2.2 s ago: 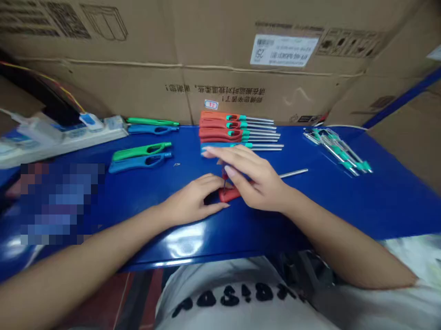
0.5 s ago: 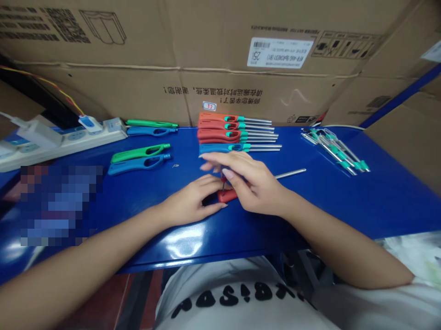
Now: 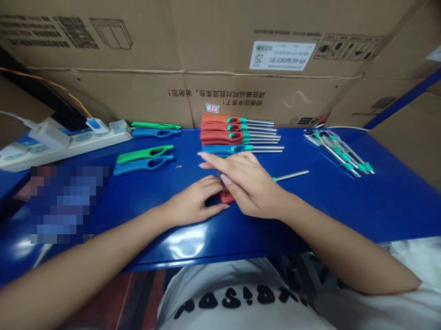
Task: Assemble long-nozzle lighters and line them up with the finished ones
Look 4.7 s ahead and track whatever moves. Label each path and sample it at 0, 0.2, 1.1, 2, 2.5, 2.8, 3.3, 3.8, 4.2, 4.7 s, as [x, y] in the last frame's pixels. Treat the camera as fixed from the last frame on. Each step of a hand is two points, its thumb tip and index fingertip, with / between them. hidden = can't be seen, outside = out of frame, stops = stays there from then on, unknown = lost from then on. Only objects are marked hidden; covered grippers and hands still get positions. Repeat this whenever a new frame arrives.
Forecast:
red long-nozzle lighter: [228, 197] [231, 196] [231, 195] [230, 198] [227, 199] [231, 196] [229, 197] [276, 177] [230, 196] [274, 177]
right hand: [224, 179]/[199, 165] [219, 180]/[211, 175] [229, 178]/[204, 174] [228, 184]/[204, 172] [220, 191]/[211, 181] [224, 179]/[205, 175] [228, 179]/[205, 179] [218, 192]/[210, 188] [226, 178]/[210, 178] [216, 196]/[202, 189]

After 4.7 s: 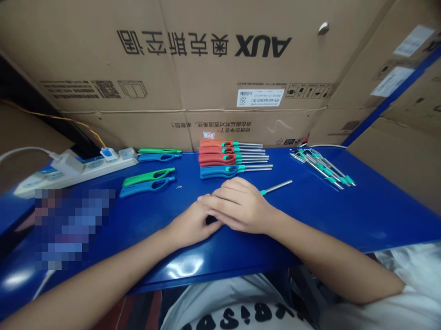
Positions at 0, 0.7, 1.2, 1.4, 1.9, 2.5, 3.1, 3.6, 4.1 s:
red long-nozzle lighter: [264, 192] [237, 201] [234, 174] [232, 169] [227, 164] stops
left hand: [224, 219]/[227, 216] [216, 206]/[221, 197] [214, 178]/[217, 172] [212, 176]/[214, 168] [207, 170]/[200, 162] [207, 171]/[200, 164] [208, 169]/[201, 164] [203, 165]/[197, 158] [168, 163]/[164, 162]
right hand: [213, 211]/[201, 206] [292, 158]/[288, 159] [273, 173]/[276, 172] [272, 169]/[273, 167] [267, 158]/[267, 160] [262, 164]/[266, 164] [263, 162]/[271, 166] [267, 158]/[272, 165] [274, 151]/[274, 156]

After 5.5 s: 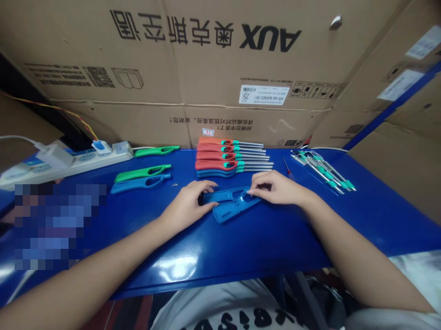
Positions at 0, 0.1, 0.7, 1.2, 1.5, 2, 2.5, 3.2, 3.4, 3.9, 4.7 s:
blue lighter shell half: [235, 208] [234, 216] [236, 213] [221, 208] stops
metal nozzle with teal collar and wires: hidden hidden hidden [302, 158] [258, 171] [246, 183] [248, 197] [250, 209] [249, 210] [248, 207] [250, 206]
left hand: [216, 203]/[218, 188] [218, 203]/[217, 187] [226, 224]/[224, 212] [205, 215]/[205, 207] [215, 194]/[212, 165] [216, 201]/[220, 174] [216, 197]/[221, 180] [215, 205]/[221, 204] [213, 207]/[219, 207] [216, 208]/[220, 207] [214, 210]/[213, 212]
right hand: [248, 193]/[256, 197] [247, 206]/[265, 204] [316, 175]/[317, 171] [299, 155]/[302, 154] [259, 176]/[259, 175] [248, 188]/[244, 187] [250, 203]/[248, 203] [254, 212]/[257, 211] [253, 212]/[255, 211] [253, 207]/[258, 210] [256, 203]/[258, 208]

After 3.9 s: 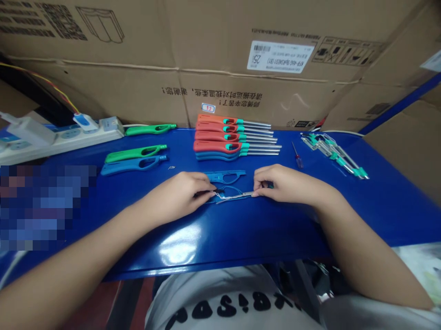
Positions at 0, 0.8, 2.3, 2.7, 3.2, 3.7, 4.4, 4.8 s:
metal nozzle with teal collar and wires: [251, 193] [253, 192] [252, 193] [252, 193] [250, 193] [250, 194] [249, 196] [239, 194]
left hand: [215, 194]/[220, 193] [213, 195]/[212, 197] [226, 205]/[231, 193] [226, 206]/[221, 204] [227, 205]/[232, 192] [226, 205]/[230, 196] [217, 205]/[227, 200] [215, 208]/[228, 200]
right hand: [256, 193]/[261, 197] [260, 190]/[261, 195] [236, 189]/[247, 194] [235, 190]/[245, 195] [234, 191]/[245, 196] [236, 186]/[244, 194] [233, 205]/[231, 204] [236, 197]/[237, 198]

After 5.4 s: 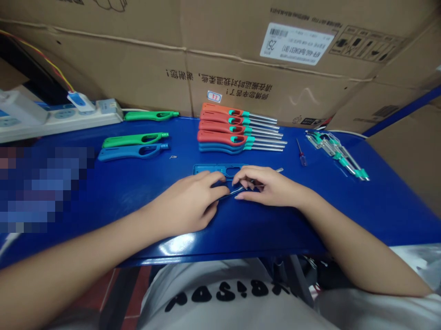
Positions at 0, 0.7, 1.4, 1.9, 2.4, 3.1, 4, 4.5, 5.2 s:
right hand: [237, 197]/[234, 188] [240, 195]/[238, 195] [242, 193]/[238, 193] [243, 194]/[235, 194] [241, 195]/[234, 195] [242, 196]/[236, 194] [243, 197]/[237, 194] [244, 197]/[238, 196] [244, 204]/[237, 199]

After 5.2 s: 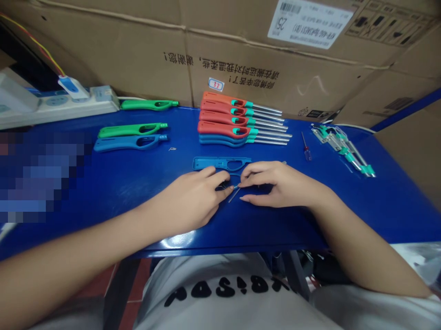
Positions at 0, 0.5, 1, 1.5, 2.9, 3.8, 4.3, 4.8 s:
blue lighter shell half: [230, 195] [229, 195] [228, 192] [227, 192] [234, 185] stops
metal nozzle with teal collar and wires: [240, 184] [239, 184] [241, 184] [240, 184] [266, 184] [266, 186] [266, 189] [266, 191]
right hand: [245, 199]/[239, 194] [243, 199]/[235, 192] [244, 196]/[236, 191] [245, 197]/[236, 193] [325, 138]/[319, 132] [323, 138]/[322, 137] [327, 146]/[323, 140] unknown

